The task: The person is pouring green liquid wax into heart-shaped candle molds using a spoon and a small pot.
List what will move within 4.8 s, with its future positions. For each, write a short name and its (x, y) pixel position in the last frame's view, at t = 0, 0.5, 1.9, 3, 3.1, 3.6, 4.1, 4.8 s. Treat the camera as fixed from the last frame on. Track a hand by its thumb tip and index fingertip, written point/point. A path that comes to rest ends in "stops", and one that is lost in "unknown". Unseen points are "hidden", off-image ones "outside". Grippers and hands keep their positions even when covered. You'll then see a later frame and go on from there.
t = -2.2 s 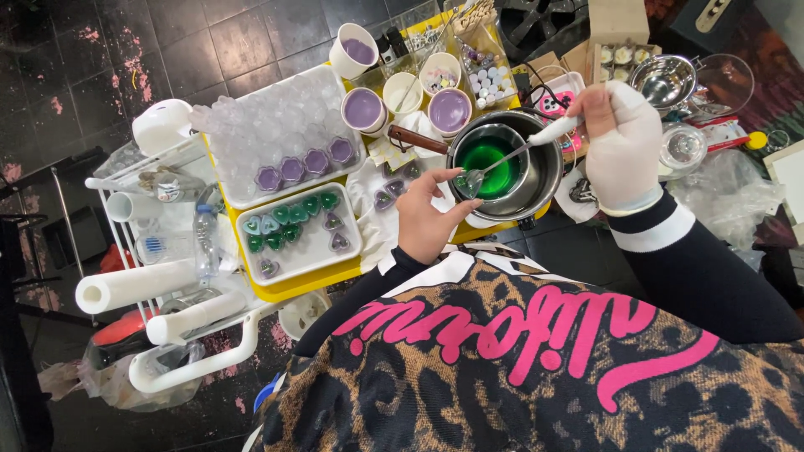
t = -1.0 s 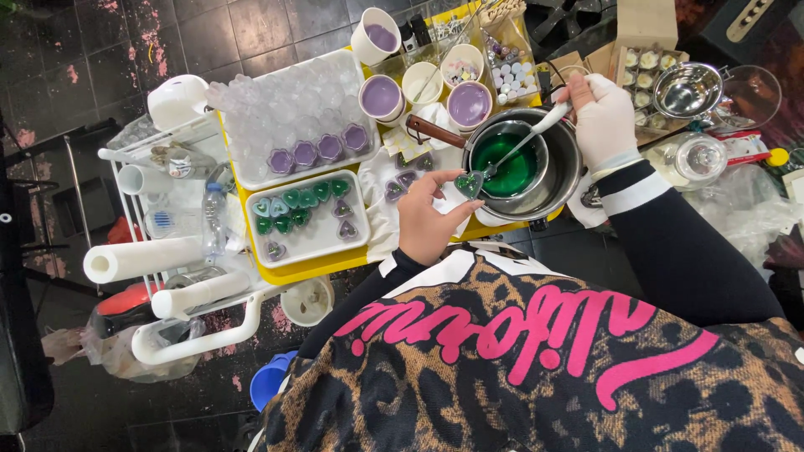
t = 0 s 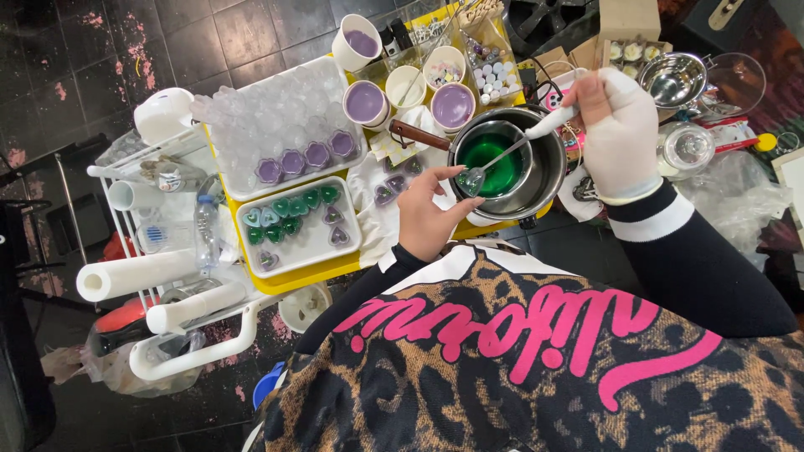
white-handled metal spoon: (525, 139) (550, 134) (547, 130) (532, 133) (524, 130) (526, 136) (550, 122) (536, 151)
right hand: (591, 76)/(569, 106) (641, 101)/(612, 126) (635, 67)/(609, 95) (595, 89)/(579, 108) (577, 91)/(563, 108) (577, 81)/(562, 107) (629, 61)/(607, 89) (618, 124)/(596, 137)

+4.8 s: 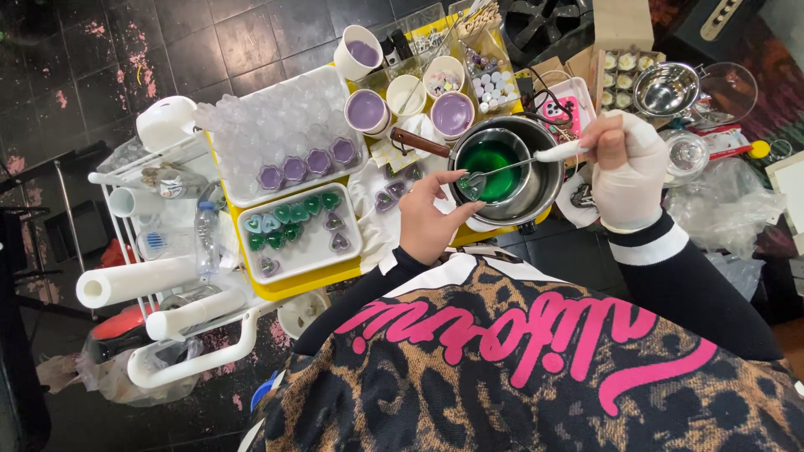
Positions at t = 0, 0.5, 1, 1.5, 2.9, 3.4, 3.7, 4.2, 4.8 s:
white-handled metal spoon: (530, 159) (543, 127) (517, 149) (533, 137) (521, 135) (519, 153) (528, 144) (531, 150) (533, 159)
right hand: (610, 134)/(589, 146) (615, 90)/(593, 111) (559, 99)/(548, 121) (598, 77)/(581, 101) (581, 107)/(566, 122) (565, 101)/(552, 124) (587, 92)/(571, 114) (609, 94)/(587, 120) (629, 145)/(599, 151)

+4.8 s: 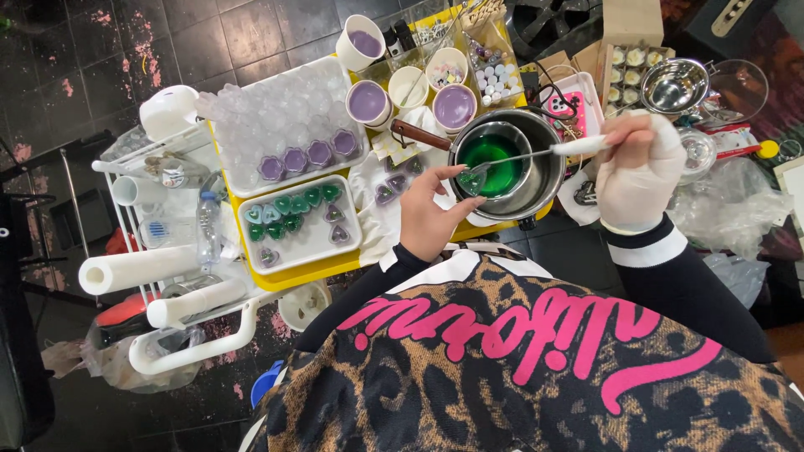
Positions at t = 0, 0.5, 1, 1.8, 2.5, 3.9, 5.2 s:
white-handled metal spoon: (543, 153) (522, 130) (523, 136) (541, 139) (550, 133) (533, 126) (537, 135)
right hand: (643, 140)/(611, 146) (573, 94)/(561, 110) (575, 84)/(561, 107) (624, 81)/(600, 109) (649, 95)/(618, 116) (599, 63)/(581, 91) (606, 86)/(588, 107)

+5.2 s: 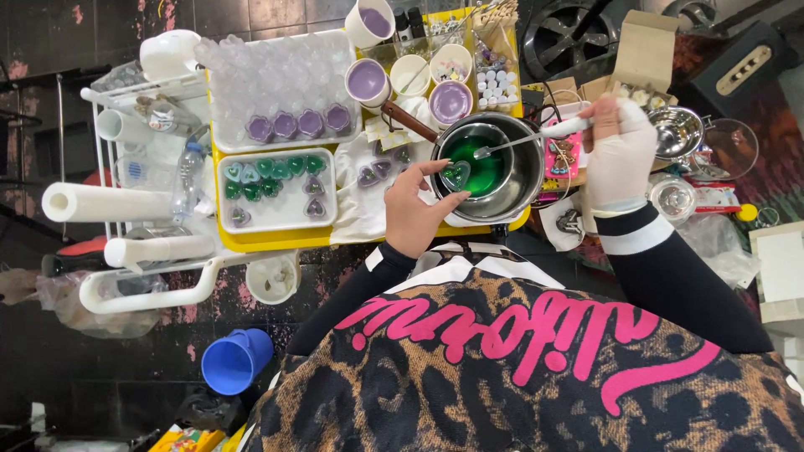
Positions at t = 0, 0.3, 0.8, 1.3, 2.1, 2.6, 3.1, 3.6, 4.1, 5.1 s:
white-handled metal spoon: (534, 137) (517, 141) (541, 140) (567, 148) stops
heart mold with green wax: (456, 175) (435, 179) (374, 183) (318, 193) (268, 209) (265, 211) (269, 206) (295, 199) (302, 200) (308, 202)
left hand: (464, 195)/(445, 166) (449, 196)/(429, 168) (408, 202)/(386, 168) (369, 211)/(328, 158) (340, 225)/(288, 163) (338, 229)/(289, 162) (324, 227)/(261, 173) (311, 244)/(251, 201) (308, 244)/(250, 202) (310, 246)/(263, 204)
right hand: (608, 98)/(587, 117) (570, 103)/(555, 120) (592, 108)/(595, 106) (473, 156)/(475, 156) (350, 213)/(320, 195) (341, 214)/(319, 201) (341, 210)/(320, 194) (348, 206)/(335, 188) (353, 208)/(341, 184) (355, 212)/(350, 188)

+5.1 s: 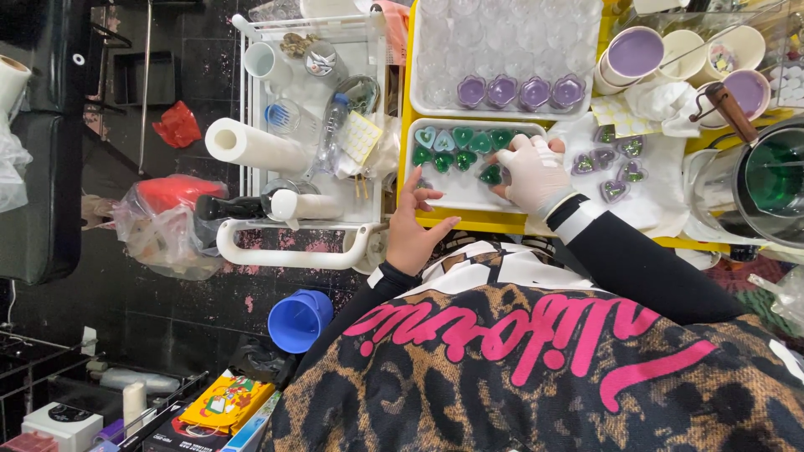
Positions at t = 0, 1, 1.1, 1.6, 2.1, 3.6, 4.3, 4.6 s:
purple heart mold: hidden hidden hidden hidden hidden (507, 176) (573, 197) (582, 197)
left hand: (455, 221)/(416, 168) (454, 220)/(417, 170) (455, 221)/(419, 170) (455, 221)/(420, 170) (457, 220)/(423, 169) (458, 222)/(437, 178) (487, 200)/(511, 180) (492, 197)/(509, 183)
right hand: (495, 192)/(496, 165) (489, 190)/(503, 158) (490, 190)/(505, 160) (486, 186)/(505, 162) (493, 184)/(509, 164) (490, 191)/(515, 173) (553, 215)/(570, 192) (558, 214)/(569, 190)

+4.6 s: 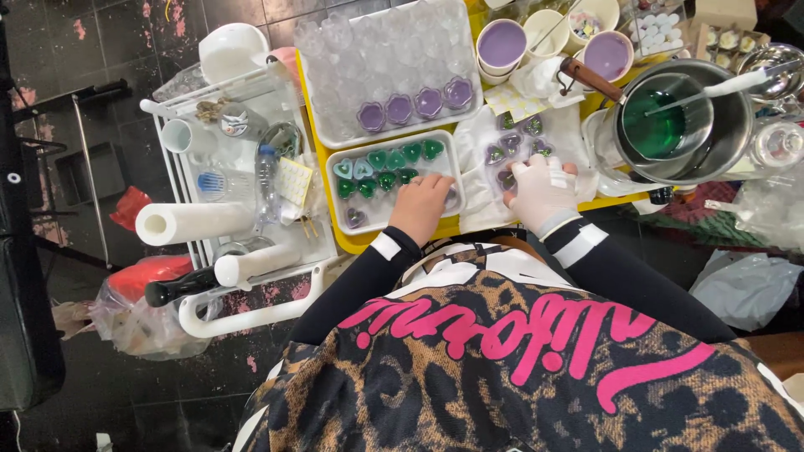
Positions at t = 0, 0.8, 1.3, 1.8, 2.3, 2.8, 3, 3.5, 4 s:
white-handled metal spoon: (703, 94) (703, 94) (703, 94) (703, 94) (703, 94) (703, 94) (703, 94) (703, 94) (651, 93)
purple heart mold: (356, 217) (356, 217) (375, 213) (394, 208) (419, 207) (511, 180) (514, 176) (498, 177) (513, 159)
purple heart mold: (506, 180) (532, 171) (543, 168) (543, 168) (543, 168) hidden hidden hidden hidden
purple heart mold: (450, 198) (520, 125) (529, 124) stops
left hand: (439, 199)/(451, 182) (482, 139)/(496, 115) (432, 200)/(420, 184) (410, 215)/(385, 201) (433, 216)/(409, 203) (526, 193)/(509, 169) (532, 187)/(520, 159) (522, 182)/(506, 163) (534, 168)/(508, 129)
right hand: (506, 198)/(510, 172) (525, 203)/(526, 179) (522, 188)/(529, 181) (515, 186)/(526, 174) (531, 184)/(534, 173) (648, 162)/(647, 156) (744, 90)/(728, 97) (691, 72)/(708, 42) (674, 86)/(663, 78)

